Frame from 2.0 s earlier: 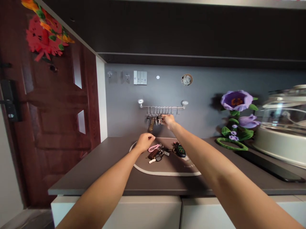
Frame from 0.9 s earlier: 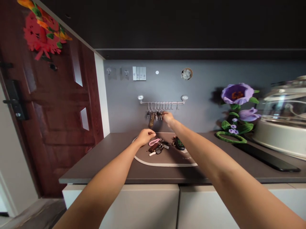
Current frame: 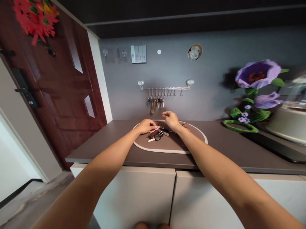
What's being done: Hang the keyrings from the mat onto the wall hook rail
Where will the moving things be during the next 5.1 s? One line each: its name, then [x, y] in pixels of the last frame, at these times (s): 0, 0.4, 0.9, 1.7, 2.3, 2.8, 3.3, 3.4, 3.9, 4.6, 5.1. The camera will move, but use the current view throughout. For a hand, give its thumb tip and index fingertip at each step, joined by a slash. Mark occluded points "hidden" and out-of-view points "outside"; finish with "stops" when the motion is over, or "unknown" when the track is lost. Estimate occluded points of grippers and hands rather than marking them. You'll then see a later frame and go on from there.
keyring with pink loop strap: [155, 129] [155, 126] [153, 120] [152, 115] [151, 115] [156, 121] [155, 123] [155, 124] [156, 121] [164, 103] [163, 102]
left hand: [158, 127]/[157, 129] [156, 125]/[155, 127] [152, 118]/[152, 119] [151, 114]/[152, 114] [149, 114]/[151, 116] [154, 115]/[155, 119] [157, 114]/[157, 115] [157, 113]/[157, 115] [156, 112]/[156, 112] [157, 116]/[157, 115] [156, 116]/[157, 115]
right hand: [164, 116]/[161, 114] [163, 118]/[160, 116] [161, 118]/[159, 115] [157, 116]/[156, 115] [160, 111]/[159, 113] [161, 110]/[161, 111] [159, 111]/[159, 112] [159, 111]/[159, 112] [159, 111]/[160, 113] [168, 98]/[169, 97] [167, 97]/[168, 96]

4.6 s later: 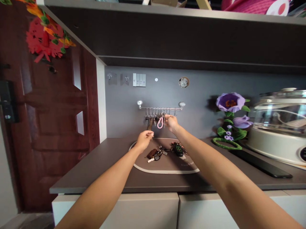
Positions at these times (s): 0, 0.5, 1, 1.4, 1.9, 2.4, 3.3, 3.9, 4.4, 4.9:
left hand: [154, 134]/[155, 133] [154, 134]/[154, 134] [153, 134]/[154, 134] [153, 135]/[154, 135] [155, 137]/[155, 137] [157, 141]/[157, 140] [159, 146]/[159, 145] [158, 150]/[157, 150] [157, 149]/[155, 150] [152, 140]/[151, 142]
right hand: [164, 117]/[165, 117] [163, 116]/[163, 115] [163, 118]/[163, 116] [163, 120]/[163, 118] [162, 120]/[162, 120] [162, 123]/[161, 120] [163, 129]/[162, 125] [162, 139]/[161, 135] [161, 140]/[159, 137] [161, 140]/[159, 137]

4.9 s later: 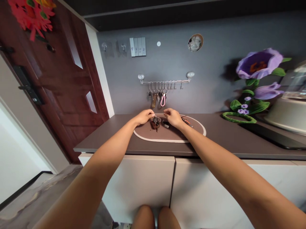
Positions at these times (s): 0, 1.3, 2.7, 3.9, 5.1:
keyring with brown leather fob: [155, 123] [154, 115] [165, 108] [170, 98] [170, 101]
left hand: [155, 115]/[154, 117] [154, 105]/[155, 108] [158, 107]/[158, 107] [159, 109]/[159, 109] [159, 111]/[159, 110]
right hand: [165, 115]/[163, 112] [158, 111]/[157, 110] [167, 95]/[167, 98] [171, 88]/[172, 89] [170, 94]/[170, 94]

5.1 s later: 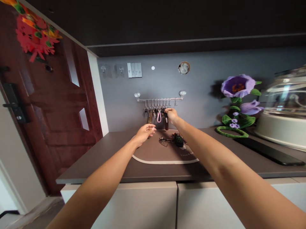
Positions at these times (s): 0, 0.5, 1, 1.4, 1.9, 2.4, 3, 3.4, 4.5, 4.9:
metal keyring with small silver tag: [164, 141] [164, 141] [165, 144] [162, 139] [158, 135] [157, 133] [156, 135] [157, 134] [170, 124] [172, 120]
left hand: [155, 128]/[155, 127] [160, 139]/[162, 136] [163, 145]/[166, 144] [162, 136]/[161, 135] [159, 124]/[157, 124] [152, 117]/[151, 117] [151, 116]/[151, 116] [149, 115]/[148, 116] [164, 134]/[165, 134] [164, 132]/[165, 134]
right hand: [165, 110]/[165, 110] [168, 116]/[168, 113] [173, 123]/[172, 121] [172, 124]/[170, 122] [169, 128]/[166, 125] [162, 131]/[161, 131] [158, 132]/[156, 130] [161, 127]/[159, 128] [173, 117]/[173, 119] [173, 112]/[173, 114]

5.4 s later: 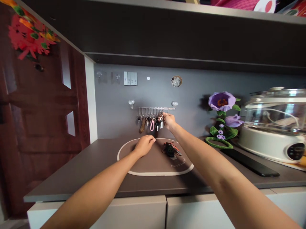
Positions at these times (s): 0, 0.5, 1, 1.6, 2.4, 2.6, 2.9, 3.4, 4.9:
keyring with black and green car fob: [169, 150] [169, 150] [169, 150] [169, 150] [169, 150] [169, 151] [168, 151] [162, 148] [160, 130]
left hand: [155, 140]/[156, 143] [155, 140]/[156, 143] [155, 140]/[155, 143] [153, 140]/[154, 142] [170, 144]/[165, 148] [173, 148]/[164, 151] [172, 150]/[164, 150] [165, 147]/[163, 144] [160, 127]/[157, 125]
right hand: [162, 112]/[162, 114] [162, 113]/[162, 114] [161, 116]/[161, 117] [164, 120]/[164, 118] [178, 135]/[176, 131] [177, 136]/[175, 132] [175, 136]/[173, 133] [175, 136]/[173, 133] [169, 135]/[166, 134]

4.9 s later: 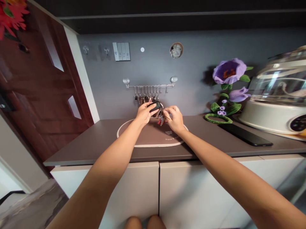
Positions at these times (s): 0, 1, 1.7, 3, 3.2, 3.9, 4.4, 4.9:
keyring with black and green car fob: [155, 107] [156, 107] [157, 116] [159, 116] [159, 116] [164, 102] stops
left hand: [156, 104]/[154, 103] [155, 104]/[154, 104] [158, 113]/[158, 112] [162, 106]/[161, 106] [162, 107]/[162, 106] [156, 105]/[157, 109] [155, 106]/[157, 110] [155, 107]/[156, 110]
right hand: [165, 112]/[162, 112] [166, 112]/[165, 111] [168, 109]/[167, 112] [164, 109]/[162, 110] [165, 108]/[163, 110] [167, 91]/[166, 94] [166, 90]/[164, 93] [166, 92]/[164, 95]

